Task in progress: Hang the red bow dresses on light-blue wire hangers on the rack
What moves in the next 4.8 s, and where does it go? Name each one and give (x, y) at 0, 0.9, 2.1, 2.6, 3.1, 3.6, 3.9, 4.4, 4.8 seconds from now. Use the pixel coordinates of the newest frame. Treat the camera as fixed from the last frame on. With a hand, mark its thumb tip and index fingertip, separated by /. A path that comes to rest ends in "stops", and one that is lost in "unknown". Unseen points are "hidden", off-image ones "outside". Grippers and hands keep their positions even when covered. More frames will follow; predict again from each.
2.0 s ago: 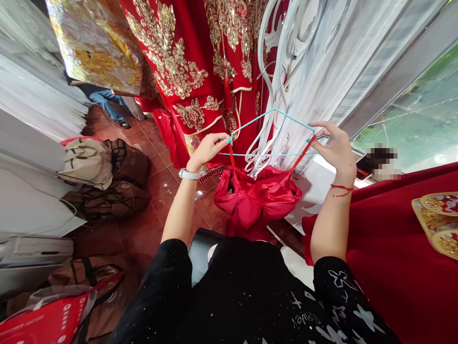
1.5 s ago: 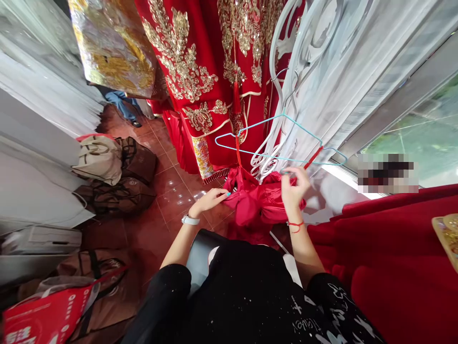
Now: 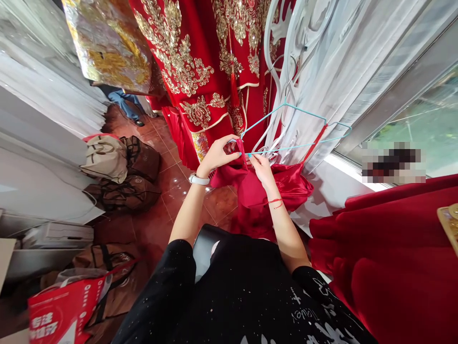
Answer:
red bow dress: (261, 191) (261, 194) (269, 190) (269, 189) (268, 188) (265, 187) (260, 186) stops
left hand: (241, 155)/(240, 144) (243, 149)/(236, 148) (244, 149)/(227, 149) (244, 149)/(233, 150) (245, 149)/(233, 149) (228, 162)/(223, 156) (228, 154)/(221, 150) (225, 151)/(219, 148) (238, 147)/(233, 141)
right hand: (245, 155)/(244, 159) (319, 183)/(320, 187) (332, 135)/(341, 111) (336, 126)/(329, 128) (323, 137)/(324, 129) (250, 158)/(252, 151) (232, 148)/(234, 137) (234, 152)/(235, 152) (236, 152)/(237, 152)

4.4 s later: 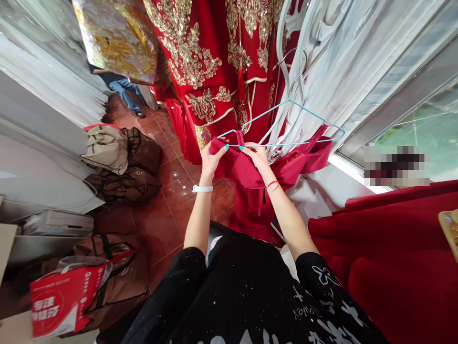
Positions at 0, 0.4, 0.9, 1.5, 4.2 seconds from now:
red bow dress: (258, 180) (259, 181) (267, 183) (269, 184) (260, 179)
left hand: (229, 145)/(224, 143) (243, 142)/(238, 136) (260, 140)/(258, 121) (314, 151)/(316, 141) unknown
right hand: (239, 147)/(239, 147) (240, 147)/(241, 147) (337, 151)/(343, 145) (346, 161)/(346, 159) (292, 223)/(297, 218)

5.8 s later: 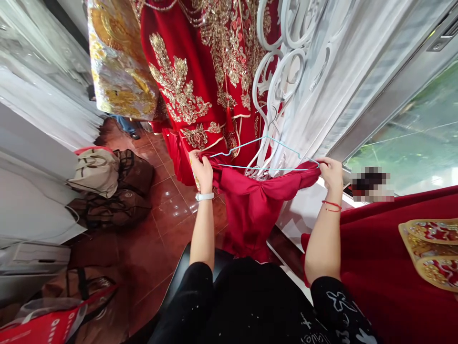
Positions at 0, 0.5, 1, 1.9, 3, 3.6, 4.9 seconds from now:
red bow dress: (258, 199) (254, 211) (252, 215) (246, 220) (240, 221) (245, 220) (268, 225)
light-blue wire hanger: (265, 155) (274, 161) (274, 161) (270, 154) (279, 157) (276, 158) (273, 162)
left hand: (203, 158)/(203, 151) (216, 171)/(220, 167) (218, 183)/(219, 185) (220, 188)/(218, 191) (216, 172)/(213, 171) (236, 169)/(238, 167) (230, 168)/(230, 173)
right hand: (320, 165)/(311, 160) (309, 184)/(304, 184) unknown

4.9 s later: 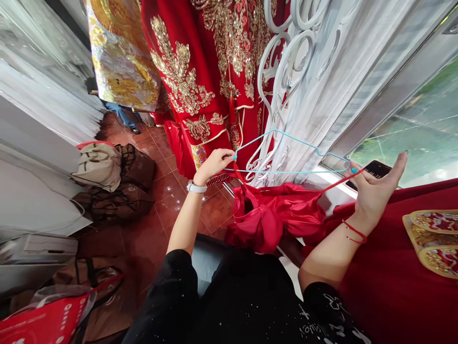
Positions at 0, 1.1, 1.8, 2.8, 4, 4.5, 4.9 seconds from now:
red bow dress: (270, 215) (261, 204) (251, 207) (256, 210) (258, 204) (263, 201) (268, 198)
light-blue wire hanger: (276, 153) (271, 146) (273, 146) (277, 146) (279, 145) (275, 144) (271, 146)
left hand: (233, 158)/(233, 164) (230, 173)/(228, 162) (212, 189)/(213, 186) (219, 196)/(220, 197) (241, 163)/(237, 159) (236, 158)/(233, 156) (234, 157)/(232, 155)

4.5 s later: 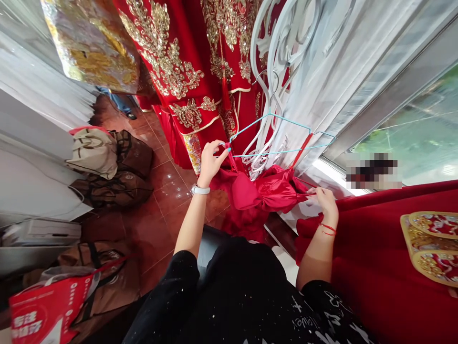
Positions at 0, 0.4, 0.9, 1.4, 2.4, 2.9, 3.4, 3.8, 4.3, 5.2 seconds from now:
red bow dress: (256, 196) (262, 194) (266, 186) (260, 189) (243, 187) (248, 189) (260, 191) (261, 193) (261, 192) (251, 191)
left hand: (229, 150)/(226, 147) (226, 149)/(224, 146) (228, 149)/(227, 147) (224, 154)/(215, 143) (221, 151)/(220, 143) (234, 151)/(230, 138) (295, 162)/(296, 151) (296, 162)/(292, 159) (293, 155)/(297, 150) (221, 138)/(218, 128)
right hand: (314, 185)/(314, 189) (331, 166)/(335, 163) (324, 131)/(324, 128) (314, 141)/(323, 131) (222, 159)/(227, 160) (263, 166)/(263, 159) (311, 167)/(307, 167) (334, 153)/(329, 152) (298, 150)/(303, 138) (298, 148)/(299, 135)

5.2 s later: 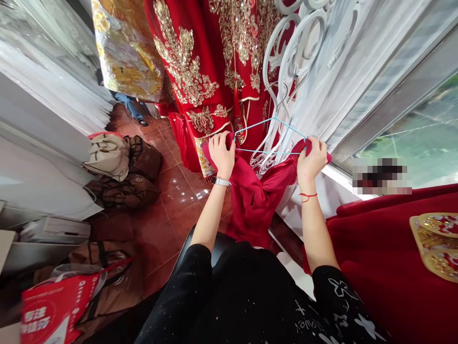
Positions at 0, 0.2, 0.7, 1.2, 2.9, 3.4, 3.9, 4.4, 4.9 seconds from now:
red bow dress: (259, 191) (260, 190) (261, 190) (258, 200) (253, 207) (257, 210) (260, 209) (246, 202) (244, 196)
light-blue wire hanger: (272, 138) (274, 138) (274, 141) (282, 138) (261, 138) (260, 140) (268, 143) (267, 142) (270, 145)
left hand: (233, 141)/(230, 131) (229, 144)/(230, 134) (223, 143)/(224, 139) (218, 155)/(224, 151) (227, 202)/(228, 196) (236, 220)/(236, 218) (221, 191)/(223, 198) (224, 167)/(222, 162) (221, 146)/(217, 144)
right hand: (305, 150)/(305, 138) (313, 150)/(309, 139) (327, 149)/(320, 139) (311, 173)/(310, 175) (287, 173)/(294, 179) (288, 173)/(294, 178) (302, 171)/(307, 173) (286, 159)/(285, 159) (297, 157)/(294, 166)

